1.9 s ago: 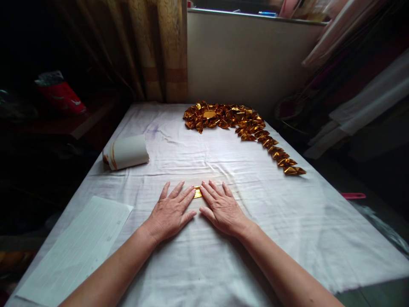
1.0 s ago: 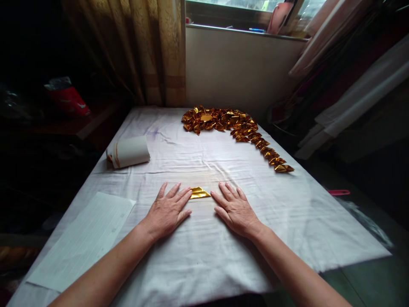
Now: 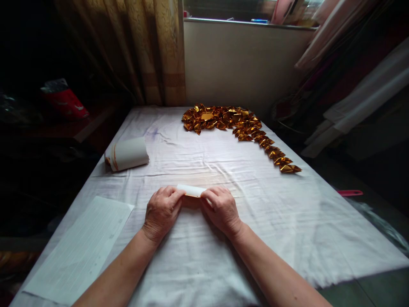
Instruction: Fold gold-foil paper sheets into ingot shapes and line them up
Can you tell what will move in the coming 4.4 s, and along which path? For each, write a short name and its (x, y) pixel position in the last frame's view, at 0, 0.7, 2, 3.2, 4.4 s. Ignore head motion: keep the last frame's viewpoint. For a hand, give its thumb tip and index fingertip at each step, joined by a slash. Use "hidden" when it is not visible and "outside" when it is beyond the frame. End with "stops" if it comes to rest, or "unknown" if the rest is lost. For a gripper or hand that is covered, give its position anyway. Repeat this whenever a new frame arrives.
gold foil paper sheet: (191, 191) (187, 189) (189, 191) (190, 191) (197, 185)
left hand: (181, 197)/(185, 194) (186, 198)/(183, 191) (190, 214)/(194, 203) (192, 217)/(195, 206) (188, 188)/(187, 191)
right hand: (203, 197)/(202, 200) (199, 200)/(190, 193) (199, 198)/(198, 199) (198, 196)/(198, 196) (217, 194)/(203, 188)

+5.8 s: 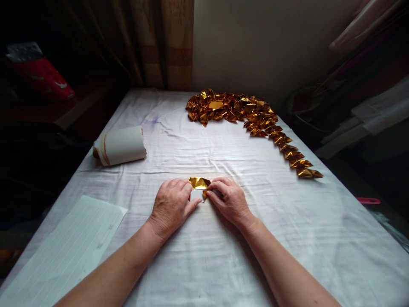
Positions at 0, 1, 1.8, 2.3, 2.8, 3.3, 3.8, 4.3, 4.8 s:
left hand: (199, 199)/(191, 194) (205, 197)/(192, 190) (203, 195)/(193, 190) (202, 196)/(193, 190) (201, 196)/(192, 193) (184, 199)/(189, 195) (190, 201)/(192, 193) (193, 195)/(188, 192) (189, 196)/(188, 191)
right hand: (208, 190)/(206, 191) (207, 189)/(207, 190) (207, 191)/(209, 188) (211, 188)/(208, 188) (214, 185)/(208, 187) (208, 194)/(201, 189) (206, 199)/(201, 190) (204, 200)/(201, 188) (203, 192)/(201, 187)

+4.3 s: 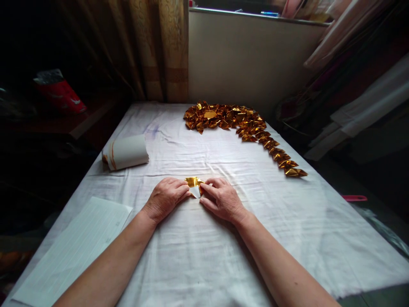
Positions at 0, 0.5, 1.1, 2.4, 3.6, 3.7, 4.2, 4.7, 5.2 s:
gold foil paper sheet: (194, 187) (193, 185) (191, 183) (188, 182) (192, 182) (192, 183) (191, 184) (191, 182) (188, 163)
left hand: (192, 193)/(187, 192) (189, 194)/(188, 190) (183, 184)/(184, 182) (177, 185)/(183, 181) (188, 196)/(192, 182) (186, 197)/(191, 182) (182, 192)/(184, 185) (182, 184)/(183, 183) (179, 165)/(180, 165)
right hand: (202, 198)/(199, 188) (201, 191)/(199, 187) (202, 181)/(201, 182) (194, 192)/(194, 177) (193, 194)/(192, 178) (196, 195)/(195, 179) (199, 194)/(195, 181) (202, 184)/(198, 184) (196, 161)/(192, 163)

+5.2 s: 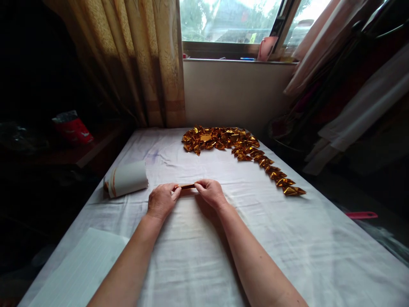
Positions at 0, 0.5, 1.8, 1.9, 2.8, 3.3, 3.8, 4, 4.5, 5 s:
gold foil paper sheet: (187, 187) (186, 188) (184, 187) (184, 187) (185, 186) (187, 185) (218, 170) (241, 163) (249, 163) (249, 164)
right hand: (196, 185)/(192, 186) (194, 184)/(191, 183) (193, 184)/(190, 187) (193, 183)/(190, 187) (193, 184)/(191, 188) (197, 184)/(197, 186) (229, 170)/(228, 171) (250, 163)/(250, 164) (255, 161)/(258, 164) (235, 170)/(233, 170)

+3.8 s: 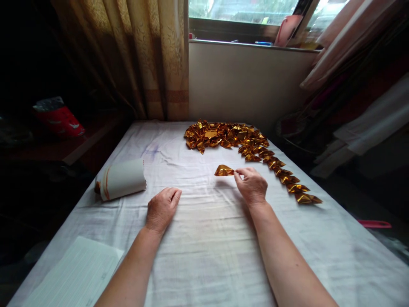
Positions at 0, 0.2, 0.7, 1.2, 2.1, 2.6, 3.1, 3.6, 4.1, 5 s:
gold foil paper sheet: (224, 171) (249, 164) (257, 164) stops
gold foil paper sheet: hidden hidden hidden hidden (133, 173) (194, 207) (193, 205) (191, 210) (195, 214) (197, 217)
left hand: (179, 191)/(180, 195) (178, 191)/(179, 195) (178, 191)/(179, 195) (177, 190)/(179, 194) (144, 182)/(139, 174) (196, 205)/(195, 196) (193, 208)/(192, 195) (196, 235)/(192, 208) (188, 226)/(192, 225) (189, 208)/(186, 205)
right hand: (237, 173)/(235, 173) (260, 166)/(259, 166) (264, 163)/(267, 165) (243, 173)/(240, 171) (227, 184)/(222, 182) (224, 195)/(217, 188) (204, 228)/(199, 213) (198, 224)/(198, 220) (206, 229)/(204, 225) (205, 211)/(207, 208)

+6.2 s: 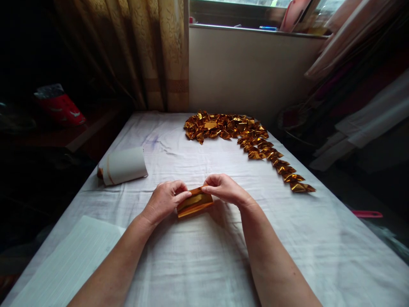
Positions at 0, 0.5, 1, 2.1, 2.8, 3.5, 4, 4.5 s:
left hand: (190, 193)/(186, 198) (184, 194)/(184, 197) (182, 192)/(182, 192) (188, 205)/(183, 198) (189, 208)/(184, 197) (180, 210)/(186, 194) (182, 210)/(182, 198) (170, 209)/(180, 202)
right hand: (203, 189)/(205, 192) (204, 190)/(202, 192) (203, 191)/(201, 193) (195, 203)/(195, 199) (203, 204)/(196, 200) (208, 204)/(196, 203) (198, 208)/(198, 203) (199, 208)/(198, 204)

